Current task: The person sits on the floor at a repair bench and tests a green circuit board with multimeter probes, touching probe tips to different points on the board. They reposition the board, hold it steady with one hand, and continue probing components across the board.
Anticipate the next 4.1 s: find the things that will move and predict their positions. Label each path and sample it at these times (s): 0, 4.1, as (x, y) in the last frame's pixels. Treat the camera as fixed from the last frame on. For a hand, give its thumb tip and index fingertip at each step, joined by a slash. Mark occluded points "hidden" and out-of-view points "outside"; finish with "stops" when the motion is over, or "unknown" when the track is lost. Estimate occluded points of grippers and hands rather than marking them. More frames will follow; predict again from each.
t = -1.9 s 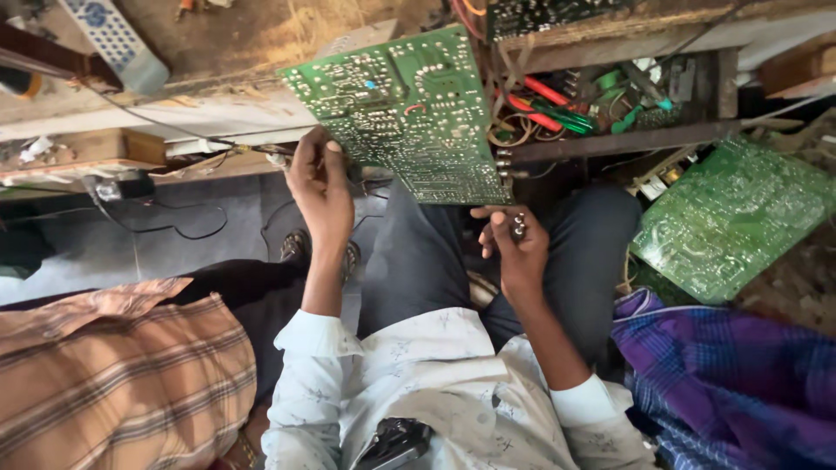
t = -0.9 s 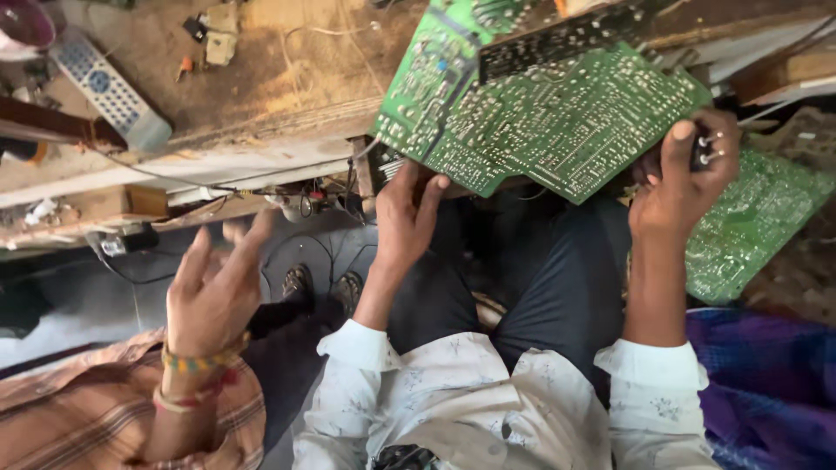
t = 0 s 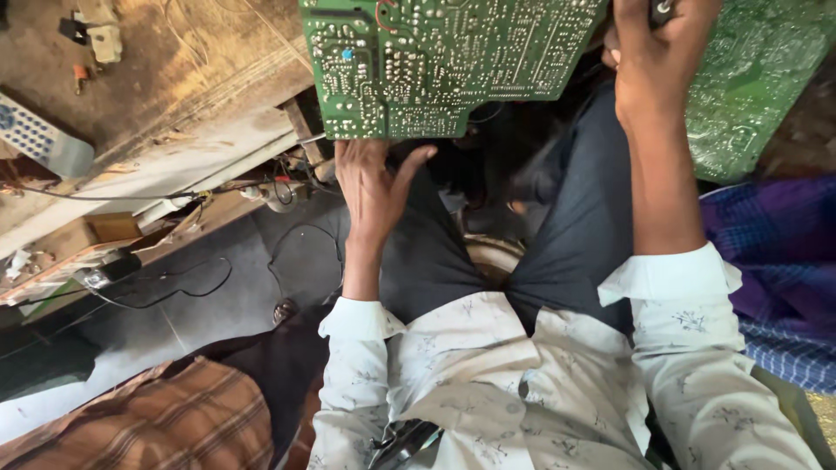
large green circuit board: (438, 46) (464, 64)

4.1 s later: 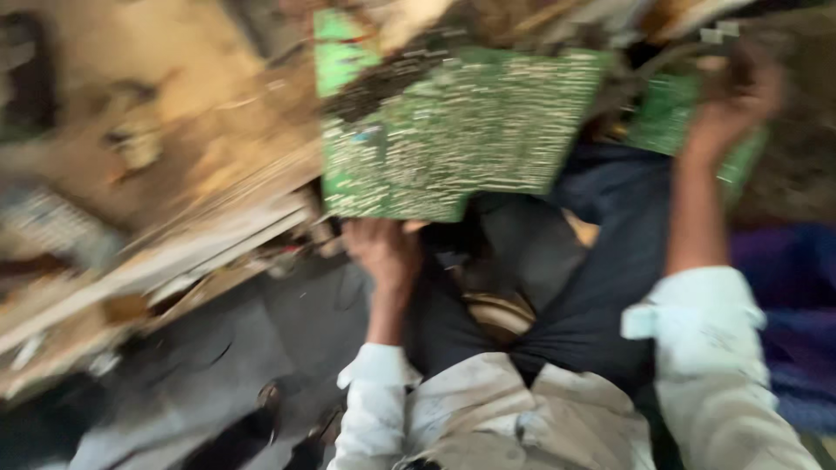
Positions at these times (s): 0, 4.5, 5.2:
large green circuit board: (451, 131) (469, 100) (472, 102)
left hand: (417, 211)/(405, 210) (434, 206)/(411, 192) (438, 204)/(412, 184)
right hand: (722, 53)/(748, 38) (685, 59)/(674, 52) (696, 40)/(680, 37)

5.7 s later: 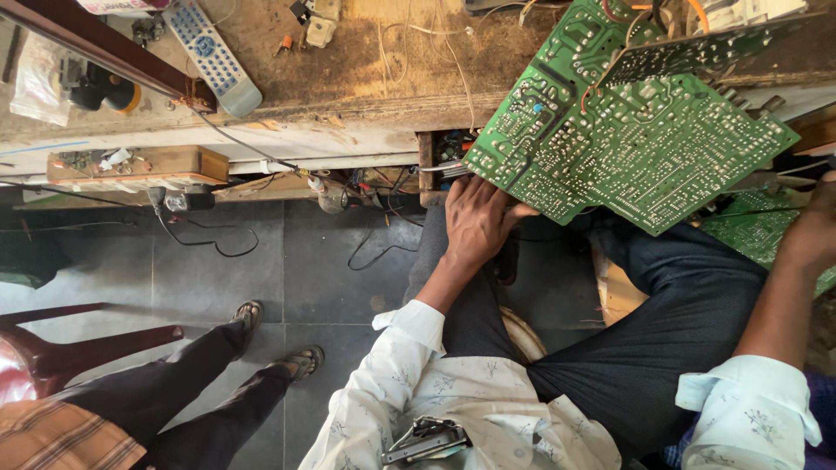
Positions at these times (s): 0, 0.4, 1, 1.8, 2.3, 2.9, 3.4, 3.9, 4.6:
large green circuit board: (620, 131) (621, 131) (615, 137) (603, 131) (611, 120) (604, 129) (602, 127) (613, 123) (619, 126)
red multimeter probe: hidden hidden hidden hidden hidden hidden (662, 317) (416, 316) (476, 355)
left hand: (535, 209)/(516, 182) (533, 209)/(514, 182) (527, 208)/(506, 185) (521, 198)/(500, 185) (527, 191)/(506, 176) (517, 192)/(497, 181) (517, 198)/(495, 183) (528, 194)/(507, 178) (528, 201)/(509, 179)
right hand: (831, 178)/(817, 173) (827, 181)/(823, 175) (822, 178)/(835, 168) (719, 161)/(731, 140) (577, 173)/(567, 173) (537, 230)/(539, 238) (717, 326)/(696, 317) outside (575, 460)/(553, 430)

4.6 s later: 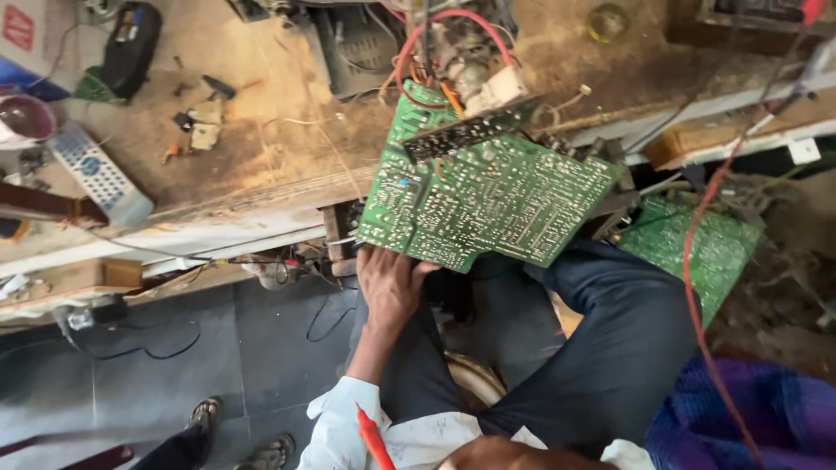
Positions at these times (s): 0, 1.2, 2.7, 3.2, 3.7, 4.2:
large green circuit board: (481, 193) (481, 196) (458, 207) stops
red multimeter probe: (375, 441) (613, 261) (614, 268) (492, 277) (488, 280) (478, 279)
left hand: (438, 262)/(419, 243) (442, 263)/(421, 241) (427, 296)/(424, 281) (482, 333)/(482, 322) (478, 330)/(476, 320) (476, 331)/(474, 318)
right hand: outside (575, 255)/(599, 236) (594, 269)/(614, 243) (487, 275)/(491, 259) (483, 273)/(485, 260) (473, 271)/(475, 260)

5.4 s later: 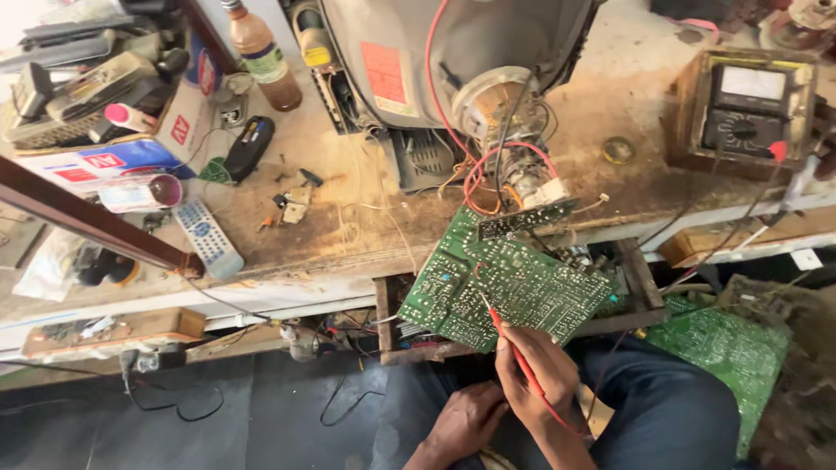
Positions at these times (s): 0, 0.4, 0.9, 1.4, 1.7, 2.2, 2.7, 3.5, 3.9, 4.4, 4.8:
red multimeter probe: (509, 339) (509, 342) (510, 342) (509, 343) (510, 346) (513, 347) (511, 346) (563, 361) hidden hidden hidden
right hand: (505, 337)/(507, 321) (504, 337)/(506, 322) (504, 338)/(506, 323) (504, 337)/(506, 322) (508, 346)/(510, 332) (509, 344)/(510, 331) (508, 342)/(509, 328) (567, 358)/(570, 345) unknown

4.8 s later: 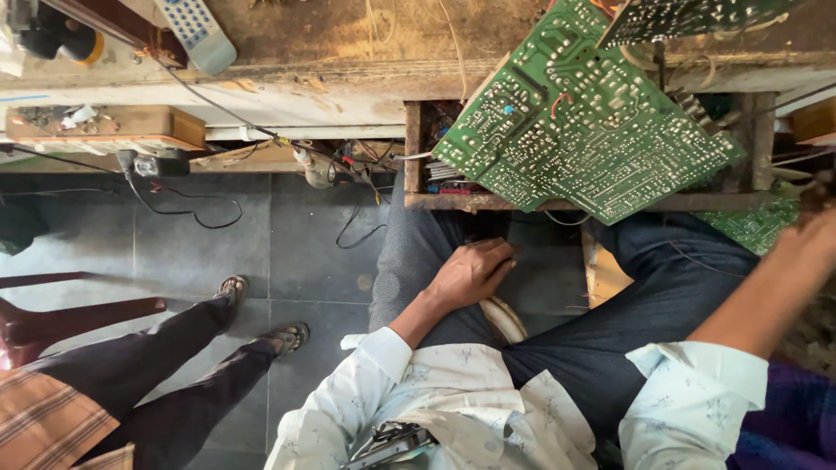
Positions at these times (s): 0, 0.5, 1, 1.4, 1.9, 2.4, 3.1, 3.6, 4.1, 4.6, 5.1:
red multimeter probe: hidden hidden (785, 266) (705, 232) (684, 234) (690, 237) (707, 241) (830, 275) (750, 291) (667, 308) (579, 326)
black power plug: hidden hidden (766, 249) (688, 225) (665, 212) (669, 214) (686, 222) (785, 253) (731, 282) (669, 315) (600, 352)
left hand: (512, 266)/(515, 252) (509, 253)/(508, 242) (463, 198)/(465, 194) (420, 153)/(426, 149) (431, 150)/(435, 150) (432, 130)/(436, 129) (416, 151)/(422, 149) (428, 225)/(403, 207) (432, 218)/(410, 203) (466, 232)/(457, 223) (558, 286)/(585, 274)
right hand: outside (782, 210)/(784, 219) (762, 232)/(777, 234) (665, 218)/(712, 205) (642, 210)/(684, 196) (642, 211)/(686, 202) (662, 214)/(707, 207) (815, 248)/(831, 251) outside outside/(826, 241) (586, 366)/(566, 341)

